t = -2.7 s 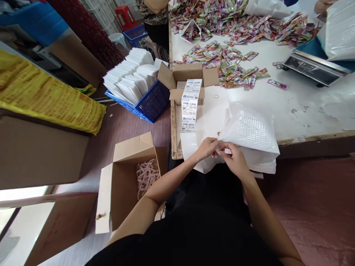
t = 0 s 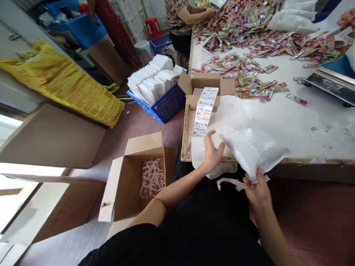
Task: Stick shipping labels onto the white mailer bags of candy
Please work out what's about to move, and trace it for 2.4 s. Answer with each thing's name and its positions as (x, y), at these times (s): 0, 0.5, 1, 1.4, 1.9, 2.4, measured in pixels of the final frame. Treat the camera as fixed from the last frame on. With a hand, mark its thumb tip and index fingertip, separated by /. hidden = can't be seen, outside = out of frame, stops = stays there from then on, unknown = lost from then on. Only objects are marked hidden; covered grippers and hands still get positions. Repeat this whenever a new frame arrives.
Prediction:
white bubble mailer bag: (254, 150) (249, 145) stops
thin adhesive liner strip: (232, 183) (207, 175) hidden hidden hidden hidden
long strip of shipping labels: (203, 115) (203, 115) (199, 124) (203, 130) (211, 124) (196, 119)
single shipping label: hidden hidden hidden hidden (208, 142) (244, 147)
left hand: (223, 144)/(216, 134) (208, 181)/(208, 188) unknown
right hand: (257, 169)/(254, 175) (211, 160)/(214, 166) (194, 164)/(191, 165) (192, 195)/(190, 197) (211, 153)/(214, 142) (273, 144)/(273, 144)

